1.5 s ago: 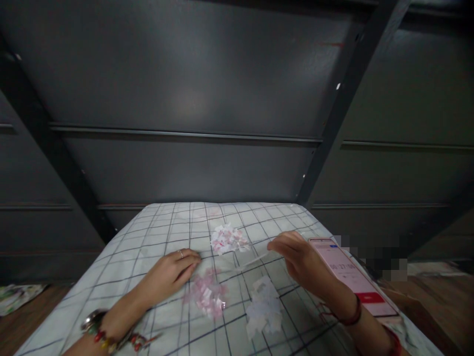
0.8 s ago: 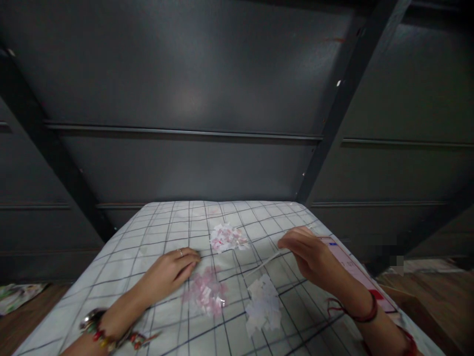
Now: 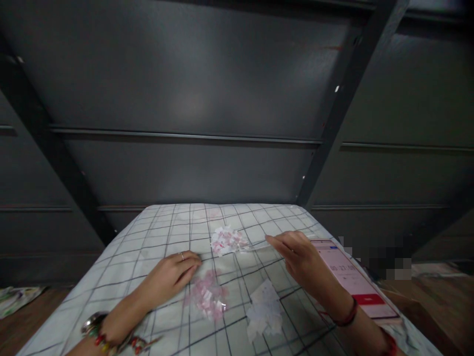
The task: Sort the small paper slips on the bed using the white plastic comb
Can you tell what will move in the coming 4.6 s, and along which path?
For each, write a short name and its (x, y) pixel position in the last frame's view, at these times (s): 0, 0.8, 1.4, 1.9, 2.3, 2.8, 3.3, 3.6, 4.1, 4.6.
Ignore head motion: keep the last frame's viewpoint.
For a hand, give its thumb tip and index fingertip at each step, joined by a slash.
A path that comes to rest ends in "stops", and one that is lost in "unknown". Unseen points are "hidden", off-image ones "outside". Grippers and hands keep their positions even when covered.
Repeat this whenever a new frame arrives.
white plastic comb: (264, 242) (260, 244) (258, 249) (257, 260) (255, 261) (261, 243) (260, 248) (259, 244) (260, 244) (258, 250)
right hand: (291, 250)/(266, 242) (286, 252)/(262, 246) (286, 255)/(262, 250) (287, 257)/(263, 255) (284, 261)/(259, 257) (287, 250)/(264, 240) (288, 252)/(263, 245) (285, 249)/(261, 241) (285, 250)/(261, 241) (286, 257)/(260, 247)

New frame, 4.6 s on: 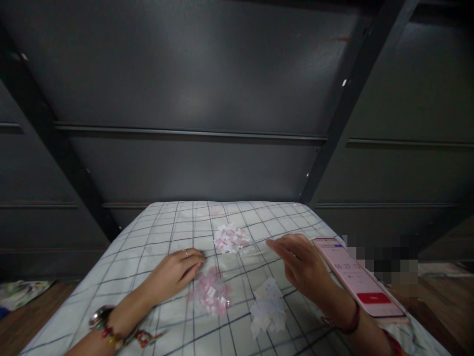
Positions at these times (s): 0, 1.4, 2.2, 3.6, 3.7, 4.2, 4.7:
white plastic comb: (262, 247) (260, 254) (264, 255) (266, 257) (267, 251) (268, 249) (261, 250)

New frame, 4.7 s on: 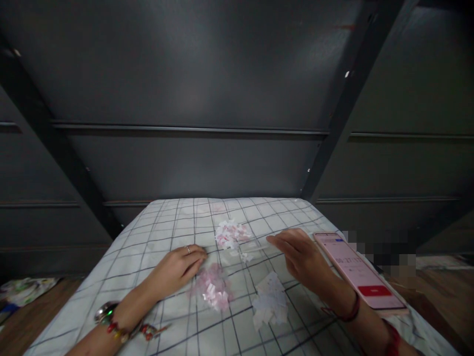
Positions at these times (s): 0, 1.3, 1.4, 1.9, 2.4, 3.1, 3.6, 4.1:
white plastic comb: (262, 245) (276, 255) (278, 257) (263, 239) (265, 240) (264, 238) (262, 242) (260, 249)
small white paper slip: (247, 258) (259, 274) stops
right hand: (292, 248)/(268, 244) (300, 248)/(282, 249) (300, 248)/(283, 250) (289, 244)/(268, 240) (291, 247)/(267, 242) (291, 247)/(267, 239) (289, 250)/(264, 240) (289, 251)/(264, 249)

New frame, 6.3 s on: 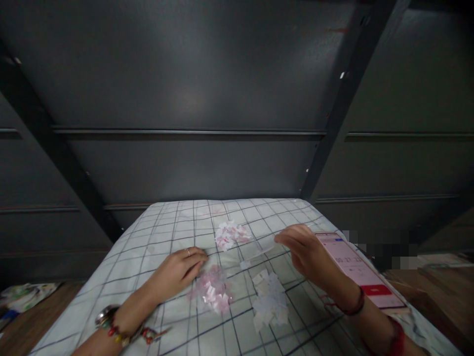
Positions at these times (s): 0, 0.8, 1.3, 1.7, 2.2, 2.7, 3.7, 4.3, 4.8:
white plastic comb: (268, 246) (281, 242) (281, 254) (269, 261) (259, 268) (272, 233) (269, 237) stops
small white paper slip: (245, 264) (271, 260) (270, 271) hidden hidden hidden hidden hidden hidden
right hand: (293, 244)/(273, 245) (305, 241)/(285, 239) (304, 248)/(285, 251) (298, 254)/(276, 259) (292, 258)/(271, 266) (298, 239)/(277, 233) (297, 244)/(274, 239) (293, 241)/(270, 235) (290, 240)/(270, 240)

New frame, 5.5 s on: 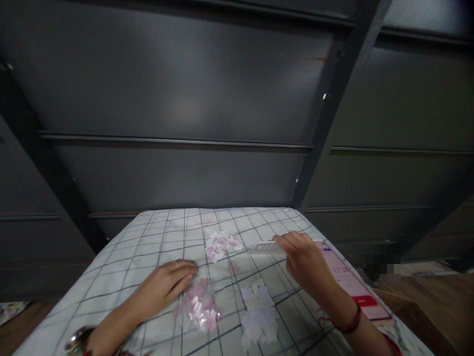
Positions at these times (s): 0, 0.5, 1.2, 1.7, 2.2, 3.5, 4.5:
white plastic comb: (270, 247) (267, 259) (243, 270) (245, 277) (240, 290) (252, 253) (249, 257)
small pink paper slip: (233, 265) (230, 273) (217, 285) (213, 289) hidden hidden hidden
right hand: (293, 252)/(272, 245) (293, 254)/(272, 251) (273, 266)/(250, 266) (280, 269)/(254, 272) (274, 278)/(252, 288) (279, 256)/(255, 251) (275, 259)/(253, 257)

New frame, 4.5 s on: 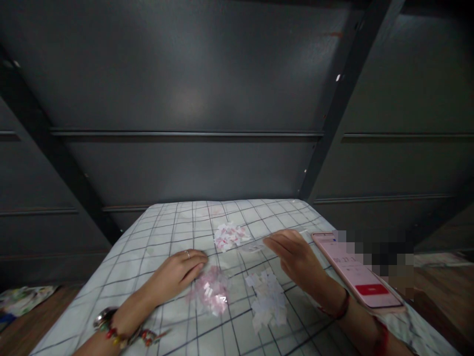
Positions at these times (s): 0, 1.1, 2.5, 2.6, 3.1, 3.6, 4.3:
white plastic comb: (258, 245) (260, 253) (258, 247) (259, 247) (261, 245) (260, 245) (266, 251)
right hand: (285, 247)/(263, 245) (287, 252)/(265, 249) (282, 248)/(262, 248) (283, 248)/(263, 248) (286, 250)/(263, 246) (285, 249)/(262, 247) (293, 250)/(272, 249)

